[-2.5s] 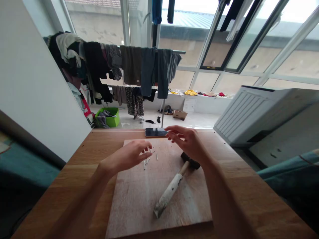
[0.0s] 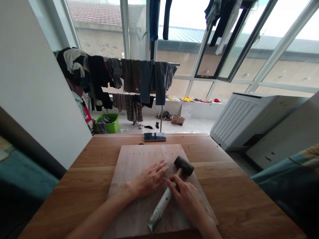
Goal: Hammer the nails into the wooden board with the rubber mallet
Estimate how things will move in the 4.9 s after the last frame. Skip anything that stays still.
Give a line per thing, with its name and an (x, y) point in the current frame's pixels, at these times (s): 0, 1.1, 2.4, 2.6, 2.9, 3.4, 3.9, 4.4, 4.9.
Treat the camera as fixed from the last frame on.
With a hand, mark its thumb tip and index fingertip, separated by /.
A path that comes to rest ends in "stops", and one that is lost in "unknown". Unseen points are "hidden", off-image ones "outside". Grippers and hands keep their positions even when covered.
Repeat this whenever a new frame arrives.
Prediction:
black rubber mallet with white handle: (171, 187) (187, 185) (186, 184) (186, 184) (186, 184) (190, 168) stops
silver nail: hidden hidden hidden hidden (162, 174) (162, 153) (171, 151) stops
left hand: (164, 179)/(168, 169) (161, 185)/(161, 188) (155, 173)/(156, 174) (159, 179)/(161, 179) (159, 176)/(160, 178) (162, 156)/(164, 155) (167, 155)/(170, 156) (171, 153)/(174, 154) (172, 154)/(173, 153)
right hand: (168, 181)/(169, 185) (183, 176)/(181, 171) (183, 175)/(179, 172) (183, 175)/(179, 172) (183, 175)/(179, 172) (186, 164)/(183, 150) (183, 164)/(179, 154) (183, 164)/(179, 154) (181, 160)/(179, 154)

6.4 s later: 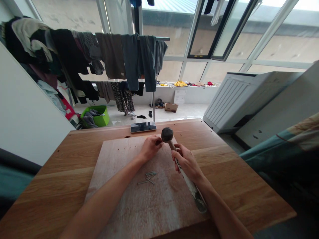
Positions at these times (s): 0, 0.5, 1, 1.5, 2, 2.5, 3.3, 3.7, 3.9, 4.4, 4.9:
black rubber mallet with white handle: (180, 165) (181, 165) (182, 165) (180, 165) (181, 165) (180, 164) (172, 165) (179, 161) stops
silver nail: hidden hidden hidden hidden (154, 137) (155, 142) stops
silver nail: hidden hidden hidden hidden hidden hidden hidden hidden (151, 175) (149, 144) (148, 144)
left hand: (162, 144)/(165, 144) (162, 144)/(164, 144) (163, 144)/(163, 144) (147, 175)/(151, 177) (155, 144)/(156, 140) (155, 143)/(157, 142) (153, 144)/(157, 137) (152, 158)/(154, 154) (148, 179)/(148, 175) (149, 149)/(152, 146) (148, 144)/(148, 143)
right hand: (172, 151)/(171, 148) (173, 150)/(171, 148) (174, 149)/(173, 147) (173, 151)/(172, 148) (173, 151)/(172, 148) (173, 149)/(172, 146) (165, 153)/(162, 149) (172, 148)/(171, 146) stops

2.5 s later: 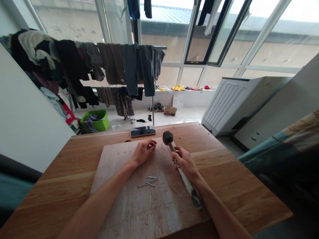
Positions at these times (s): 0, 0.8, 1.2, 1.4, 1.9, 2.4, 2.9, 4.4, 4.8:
black rubber mallet with white handle: (179, 167) (172, 168) (178, 164) (179, 166) (178, 166) (178, 165) (181, 165) (166, 170) (166, 170)
silver nail: hidden hidden hidden (151, 178) (148, 147) stops
silver nail: hidden hidden hidden hidden (151, 177) (151, 177) (151, 177) (140, 149) (141, 149)
left hand: (155, 146)/(157, 145) (152, 148)/(156, 141) (152, 162)/(154, 158) (148, 182)/(149, 178) (149, 152)/(152, 150) (148, 147)/(148, 147) (148, 148)/(149, 149) (137, 153)/(139, 153) (138, 152)/(141, 152)
right hand: (172, 152)/(171, 149) (164, 156)/(161, 152) (171, 150)/(170, 149) (172, 151)/(171, 152) (171, 152)/(171, 151) (171, 152)/(171, 151) (169, 149)/(170, 152) (159, 155)/(160, 158) (158, 155)/(159, 157)

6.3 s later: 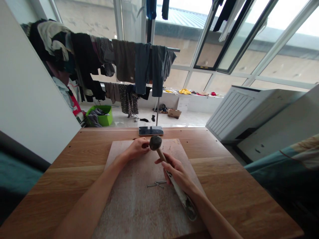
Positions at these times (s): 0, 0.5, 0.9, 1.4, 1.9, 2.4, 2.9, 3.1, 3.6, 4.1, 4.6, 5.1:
black rubber mallet with white handle: (169, 174) (178, 168) (176, 169) (175, 170) (164, 167) (160, 172) (160, 173) (159, 173) (167, 170) (173, 168) (169, 175) (165, 179)
silver nail: (162, 183) (163, 183) (147, 149) (145, 148) stops
silver nail: hidden hidden (160, 180) (160, 180) (160, 180) (160, 180) (160, 180) (160, 180) (160, 180) (159, 179) (136, 138) (137, 147)
left hand: (150, 149)/(150, 147) (161, 186)/(159, 185) (143, 154)/(146, 155) (142, 150)/(144, 152) (144, 150)/(145, 150) (144, 150)/(142, 151) (143, 150)/(142, 151) (143, 150)/(142, 150) (150, 158)/(147, 156) (156, 178)/(155, 178) (139, 142)/(140, 140) (137, 147)/(140, 146)
right hand: (162, 162)/(158, 155) (174, 154)/(170, 153) (172, 155)/(167, 153) (170, 156)/(166, 155) (157, 153)/(155, 152) (153, 160)/(150, 154) (152, 162)/(149, 154) (151, 163)/(149, 154) (160, 155)/(159, 151) (167, 150)/(168, 149) (160, 155)/(162, 156) (155, 157)/(154, 156)

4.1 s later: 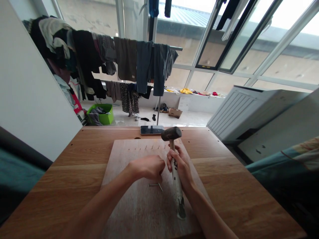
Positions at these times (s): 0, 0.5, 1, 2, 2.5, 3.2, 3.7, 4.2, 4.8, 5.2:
black rubber mallet with white handle: (175, 167) (171, 174) (168, 178) (163, 175) (154, 172) (169, 161) (167, 162) (166, 163) (166, 164) (164, 165)
silver nail: (161, 178) (139, 137) (139, 146) stops
silver nail: (160, 187) (160, 187) (160, 187) (160, 187) hidden hidden hidden hidden (132, 147) (132, 148)
left hand: (158, 177)/(157, 178) (141, 141)/(142, 139) (139, 146)/(142, 145) (141, 148)/(141, 149) (139, 149)/(139, 150) (158, 190)/(161, 186) (153, 179)/(157, 181) (141, 169)/(147, 169) (128, 150)/(132, 151) (129, 150)/(131, 153)
right hand: (170, 149)/(171, 149) (163, 154)/(165, 155) (158, 156)/(157, 156) (155, 158)/(151, 152) (145, 154)/(142, 152) (165, 143)/(164, 146) (164, 143)/(163, 145) (163, 144)/(160, 144) (162, 144)/(159, 144) (159, 146)/(156, 145)

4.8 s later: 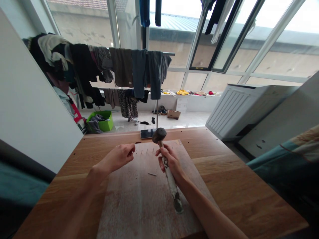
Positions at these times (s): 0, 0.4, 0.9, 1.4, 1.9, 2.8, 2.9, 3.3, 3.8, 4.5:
black rubber mallet with white handle: (167, 166) (165, 167) (161, 169) (154, 172) (153, 175) (165, 166) (165, 166) (161, 168) (156, 182) (152, 190)
silver nail: (152, 174) (152, 174) (152, 174) (152, 174) (152, 174) (152, 174) (149, 171) (138, 159) (126, 147) (131, 153)
left hand: (130, 155)/(134, 156) (131, 155)/(133, 157) (137, 153)/(138, 154) stops
right hand: (162, 147)/(159, 147) (159, 149)/(157, 148) (154, 158)/(151, 150) (146, 161)/(144, 153) (143, 165)/(142, 157) (157, 152)/(159, 148) (157, 152)/(159, 148) (154, 153)/(150, 152) (143, 178)/(148, 181) (142, 187)/(140, 184)

